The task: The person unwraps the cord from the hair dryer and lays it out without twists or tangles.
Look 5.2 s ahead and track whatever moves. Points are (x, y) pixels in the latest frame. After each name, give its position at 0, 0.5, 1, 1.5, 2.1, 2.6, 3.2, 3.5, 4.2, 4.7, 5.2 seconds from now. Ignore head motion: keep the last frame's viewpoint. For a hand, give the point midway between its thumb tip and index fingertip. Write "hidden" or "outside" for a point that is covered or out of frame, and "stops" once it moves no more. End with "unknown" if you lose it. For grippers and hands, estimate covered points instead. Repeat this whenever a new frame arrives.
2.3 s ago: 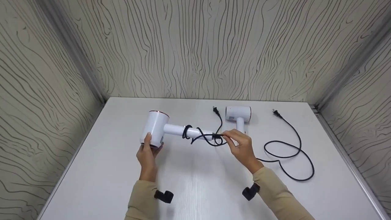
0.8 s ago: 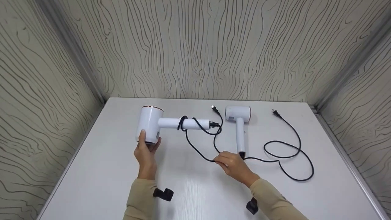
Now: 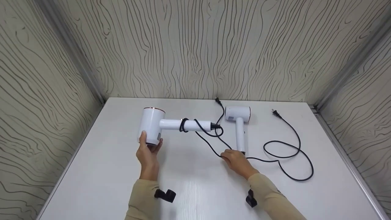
white hair dryer with black cord: (163, 124) (163, 125) (167, 125) (167, 125) (167, 124) (168, 124) (168, 124) (169, 124) (167, 126) (167, 127) (171, 131)
right hand: (226, 163) (227, 161) (224, 162) (222, 162) (216, 155) (213, 151) (207, 150) (206, 149) (208, 146) (214, 138) (216, 133)

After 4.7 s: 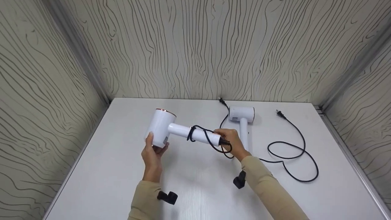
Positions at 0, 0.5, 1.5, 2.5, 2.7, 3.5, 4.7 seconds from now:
white hair dryer with black cord: (172, 128) (176, 132) (178, 135) (172, 132) (170, 130) (162, 128) (161, 122)
left hand: (158, 138) (162, 138) (164, 141) (160, 141) (158, 141) (151, 141) (148, 137)
right hand: (218, 139) (221, 134) (228, 129) (227, 136) (227, 138) (221, 150) (220, 154)

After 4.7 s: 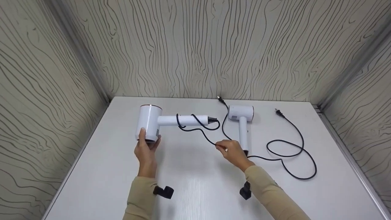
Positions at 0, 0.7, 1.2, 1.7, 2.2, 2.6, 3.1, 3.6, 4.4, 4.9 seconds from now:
white hair dryer with black cord: (161, 120) (161, 118) (161, 117) (164, 117) (165, 118) (166, 118) (168, 118) stops
left hand: (149, 135) (149, 132) (149, 131) (152, 130) (153, 130) (153, 131) (155, 130) stops
right hand: (219, 151) (210, 157) (210, 159) (211, 159) (209, 157) (209, 156) (206, 147) (201, 140) (195, 132) (196, 133)

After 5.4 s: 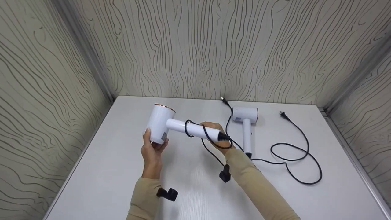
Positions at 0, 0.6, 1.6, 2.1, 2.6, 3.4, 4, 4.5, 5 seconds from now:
white hair dryer with black cord: (170, 123) (171, 127) (173, 130) (167, 127) (160, 121) (155, 113) (155, 108) (159, 109) (163, 110)
left hand: (156, 134) (156, 135) (159, 137) (155, 138) (150, 136) (144, 130) (144, 126) (148, 126) (152, 127)
right hand: (205, 134) (215, 124) (222, 117) (222, 120) (222, 126) (221, 140) (219, 145) (216, 145) (213, 146)

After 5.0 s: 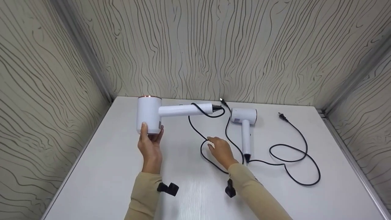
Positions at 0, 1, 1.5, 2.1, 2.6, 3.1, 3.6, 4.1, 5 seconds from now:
white hair dryer with black cord: (162, 111) (164, 113) (166, 114) (166, 115) (166, 116) (167, 118) (168, 123) (168, 125) (161, 124)
left hand: (151, 128) (153, 129) (153, 129) (154, 130) (154, 130) (153, 130) (154, 131) (154, 133) (148, 136)
right hand: (212, 147) (213, 142) (205, 137) (200, 137) (205, 134) (213, 129) (221, 123) (224, 122) (225, 127)

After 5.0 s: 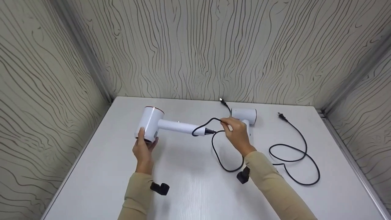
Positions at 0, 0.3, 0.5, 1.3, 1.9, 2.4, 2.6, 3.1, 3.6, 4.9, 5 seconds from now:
white hair dryer with black cord: (161, 124) (159, 123) (158, 122) (155, 118) (154, 118) (153, 120) (150, 117) (136, 114) (133, 117) (140, 133) (140, 134)
left hand: (148, 136) (147, 136) (146, 135) (143, 132) (141, 132) (140, 133) (138, 132) (127, 131) (122, 133) (127, 144) (127, 145)
right hand: (225, 127) (223, 132) (223, 134) (219, 145) (221, 144) (221, 146) (220, 150) (222, 154) (226, 159) (229, 152) (229, 152)

